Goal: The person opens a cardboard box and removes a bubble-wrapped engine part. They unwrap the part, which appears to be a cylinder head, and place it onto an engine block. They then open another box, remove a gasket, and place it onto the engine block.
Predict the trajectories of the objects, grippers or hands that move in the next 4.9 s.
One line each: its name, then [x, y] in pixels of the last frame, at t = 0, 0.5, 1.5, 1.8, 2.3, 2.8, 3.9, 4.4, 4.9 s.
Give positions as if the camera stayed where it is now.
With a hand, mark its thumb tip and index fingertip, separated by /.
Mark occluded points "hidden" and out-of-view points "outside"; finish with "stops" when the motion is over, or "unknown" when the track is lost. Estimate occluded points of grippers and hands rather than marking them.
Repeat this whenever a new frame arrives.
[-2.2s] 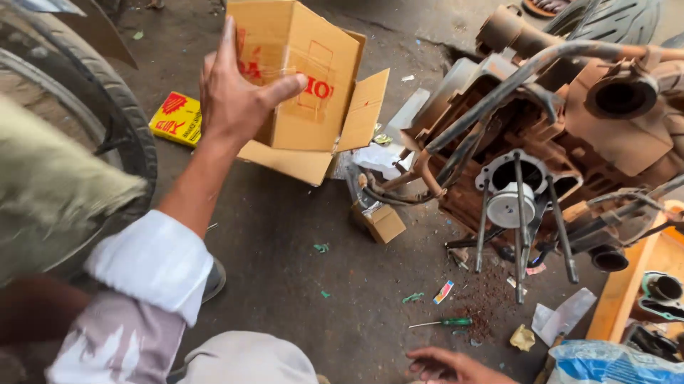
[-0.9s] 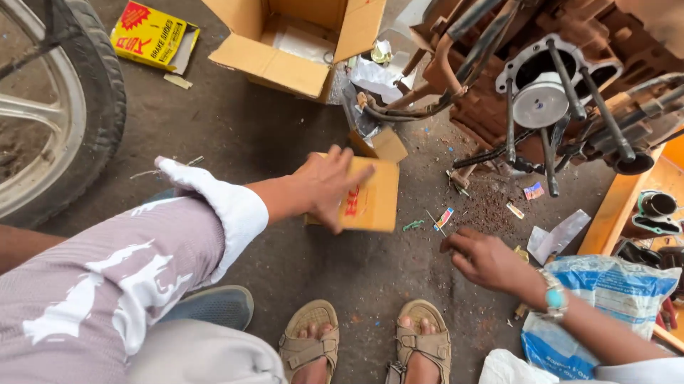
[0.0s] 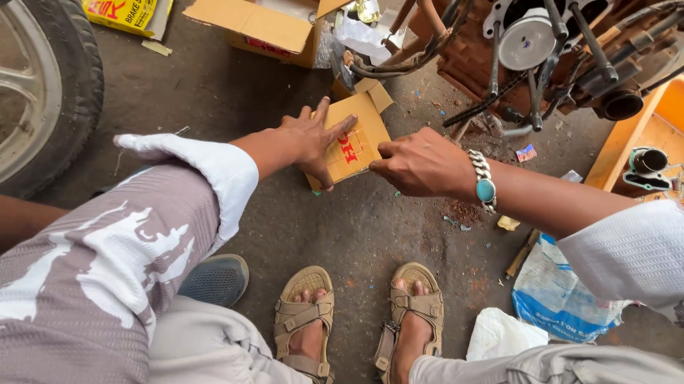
small Honda cardboard box: [344, 144] [346, 137] [353, 140] [349, 142] [347, 138] [348, 139] [353, 152] [364, 155] [356, 160]
green-handled screwdriver: [369, 170] [368, 165] [399, 158] [388, 161] [368, 168] [368, 169] [414, 167] [422, 170] [419, 182]
left hand: [325, 194]/[355, 113] [327, 192]/[357, 111] [332, 192]/[359, 116] [328, 189]/[359, 116] [319, 190]/[357, 114] [319, 190]/[357, 114] [353, 203]/[362, 115] [372, 184]/[408, 118] [381, 194]/[408, 145]
right hand: [383, 173]/[385, 169] [379, 169]/[363, 157] [406, 160]/[427, 163] [401, 164]/[403, 163] [385, 167]/[380, 164] [385, 169]/[378, 167] [421, 171]/[414, 166] [417, 178]/[416, 171] [408, 183]/[424, 192]

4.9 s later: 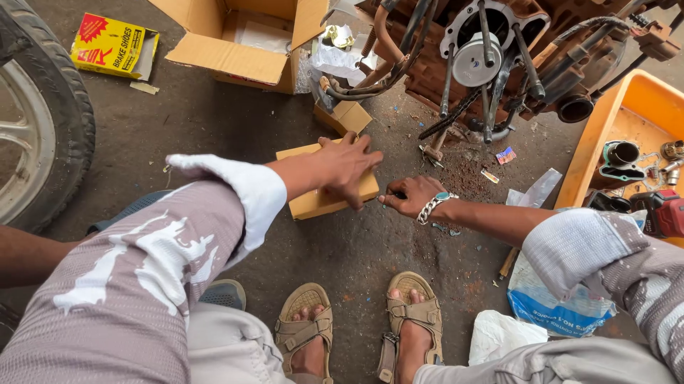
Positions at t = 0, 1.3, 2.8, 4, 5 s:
small Honda cardboard box: [326, 181] [313, 190] [311, 184] [319, 183] [470, 226]
green-handled screwdriver: [385, 197] hidden [431, 130] [383, 181] [483, 168]
bubble wrap: hidden hidden [319, 189] [333, 201] [285, 116]
blue plastic bag: hidden hidden [319, 189] [333, 201] [280, 108]
metal engine cylinder: hidden hidden [319, 189] [333, 201] [280, 110]
left hand: [353, 212]/[374, 163] [269, 121]/[260, 109] [262, 216]/[322, 153] [299, 208]/[364, 193] [261, 88]/[290, 93]
right hand: [380, 199]/[398, 205] [321, 303]/[293, 283] [416, 150]/[425, 138] [366, 196]/[381, 168] [486, 184]/[485, 168]

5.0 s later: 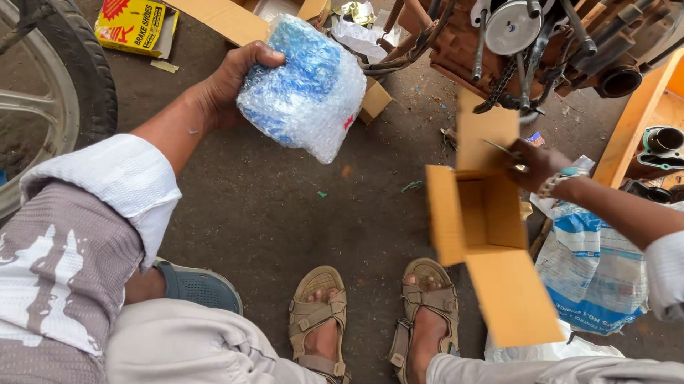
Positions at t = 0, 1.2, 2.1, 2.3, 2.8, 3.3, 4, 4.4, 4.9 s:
green-handled screwdriver: [507, 154] [389, 188] [393, 199] [396, 202] [358, 194] [360, 189] [372, 173] [338, 139] [323, 147]
bubble wrap: [303, 90] [330, 198] [341, 191] [345, 192] [337, 201] [340, 196] [326, 176] [315, 162] [317, 168]
blue plastic bag: [299, 81] [332, 198] [337, 185] [341, 190] [335, 197] [338, 195] [320, 173] [311, 164] [313, 166]
metal engine cylinder: [299, 83] [332, 198] [339, 189] [343, 192] [335, 199] [338, 196] [322, 175] [313, 164] [314, 166]
left hand: [280, 58]/[309, 67] [321, 228]/[338, 162] [318, 224]/[340, 213] [320, 222]/[349, 189] [320, 222]/[344, 176] [329, 220]/[343, 173] [308, 183]/[314, 145] [291, 165]/[308, 123] [315, 190]/[325, 134]
right hand: [508, 170]/[508, 154] [395, 193]/[397, 190] [397, 202]/[394, 193] [412, 206]/[416, 198] [346, 216]/[347, 204] [357, 208]/[358, 200] [367, 187]/[367, 171] [329, 157]/[320, 119] [323, 156]/[323, 144]

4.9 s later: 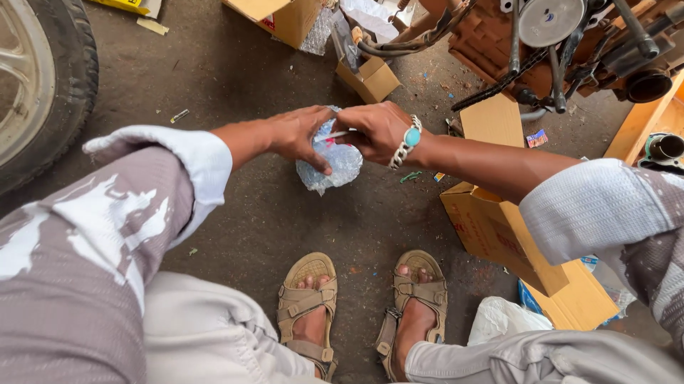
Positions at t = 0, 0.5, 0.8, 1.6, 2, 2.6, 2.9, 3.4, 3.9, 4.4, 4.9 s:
green-handled screwdriver: [340, 134] [417, 157] [403, 187] [389, 187] [393, 170] [312, 112] [306, 124] [293, 142] hidden hidden hidden
bubble wrap: [329, 156] [317, 138] [323, 149] [342, 163] [343, 169] [291, 133] [298, 138] [300, 140] [309, 139] [318, 123] [327, 105]
blue plastic bag: [326, 154] [302, 125] [296, 131] [325, 132] [323, 129] [299, 134] [307, 137] [305, 143] [318, 130] [333, 105] [339, 98]
metal engine cylinder: [327, 154] [302, 125] [296, 131] [323, 138] [323, 136] [303, 134] [308, 138] [307, 143] [320, 132] [335, 107] [342, 99]
left hand: [324, 178]/[338, 120] [285, 132]/[310, 91] [266, 130]/[297, 98] [344, 187]/[331, 165] [341, 154]/[333, 150] [266, 78]/[254, 82] [285, 100]/[285, 112] [276, 100]/[276, 114] [275, 94]/[274, 105] [290, 145]/[278, 147] [316, 150]/[327, 127]
right hand: [338, 143]/[340, 130] [409, 164]/[412, 154] [402, 206]/[421, 189] [385, 205]/[384, 198] [388, 178]/[384, 157] [312, 137]/[318, 112] [309, 155]/[320, 134] [307, 165]/[310, 146] [317, 159]/[326, 159] [354, 102]/[365, 114] [381, 83]/[376, 98]

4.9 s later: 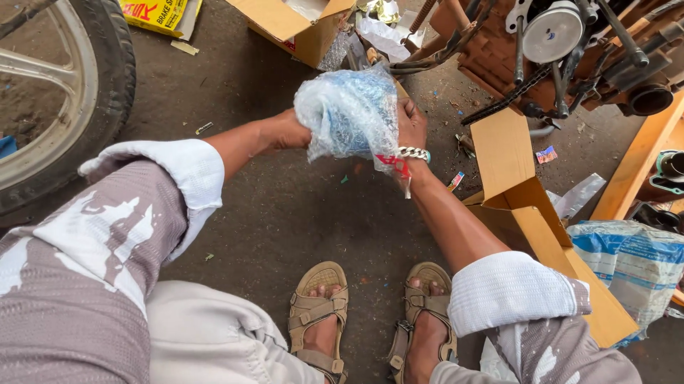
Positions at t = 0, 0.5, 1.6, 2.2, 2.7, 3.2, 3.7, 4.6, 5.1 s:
green-handled screwdriver: hidden [387, 113] [355, 133] [397, 124] [381, 116] [339, 148] [369, 181] [373, 141] [368, 140]
bubble wrap: [348, 117] [337, 114] [210, 247] stops
blue plastic bag: [355, 112] [347, 117] [339, 157] [346, 150] [338, 162] [325, 167] [337, 174] [320, 180] [321, 176]
metal engine cylinder: [357, 113] [350, 119] [343, 156] [353, 148] [349, 149] [345, 149] [351, 153] [328, 156] [326, 154]
left hand: [332, 161]/[344, 139] [280, 95]/[290, 89] [290, 139]/[277, 125] [293, 201]/[288, 199] [313, 179]/[304, 170] [332, 158]/[321, 153] [323, 190]/[310, 184] [323, 137]/[320, 139] [331, 147]/[321, 145]
right hand: [395, 98]/[390, 112] [393, 105]/[385, 113] [340, 154]/[356, 130] [375, 128]/[381, 128] [372, 125]/[376, 123] [337, 160]/[337, 144] [376, 181]/[377, 173] [340, 146]/[336, 135] [355, 174]/[357, 169]

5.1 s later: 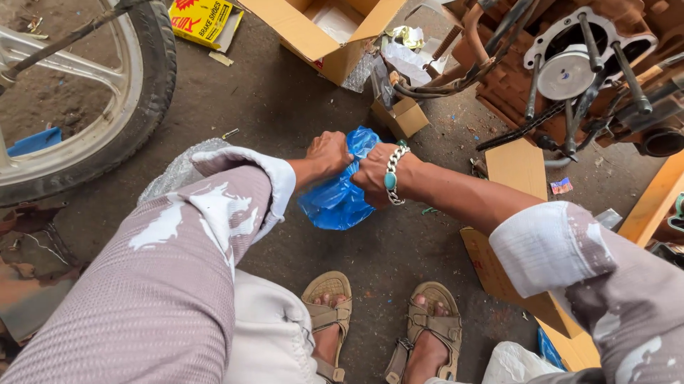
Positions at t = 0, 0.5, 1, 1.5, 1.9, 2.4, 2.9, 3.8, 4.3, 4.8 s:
green-handled screwdriver: [391, 156] [397, 169] [403, 182] [409, 195] [372, 190] [404, 240] [404, 168] [408, 148] [416, 158] [425, 160]
blue plastic bag: [342, 187] [352, 186] [344, 186] [358, 166] [342, 175] [343, 177] [341, 164] [339, 165] [336, 136] [336, 109]
metal engine cylinder: [351, 165] [366, 169] [358, 167] [355, 165] [355, 165] [355, 165] [351, 172] [362, 164] [369, 139] [361, 105]
left hand: [354, 159]/[344, 157] [365, 178]/[342, 180] [349, 171]/[338, 157] [322, 132]/[327, 129] [353, 139]/[330, 146] [304, 130]/[307, 130] [347, 178]/[340, 167] [360, 177]/[346, 164] [356, 148]/[342, 120] [366, 107]/[362, 101]
right hand: [376, 187]/[378, 183] [389, 166]/[392, 159] [367, 195]/[359, 177] [398, 201]/[381, 192] [363, 197]/[367, 179] [395, 252]/[376, 249] [394, 182]/[397, 166] [386, 157]/[394, 155] [396, 131]/[397, 130] [392, 144]/[396, 140]

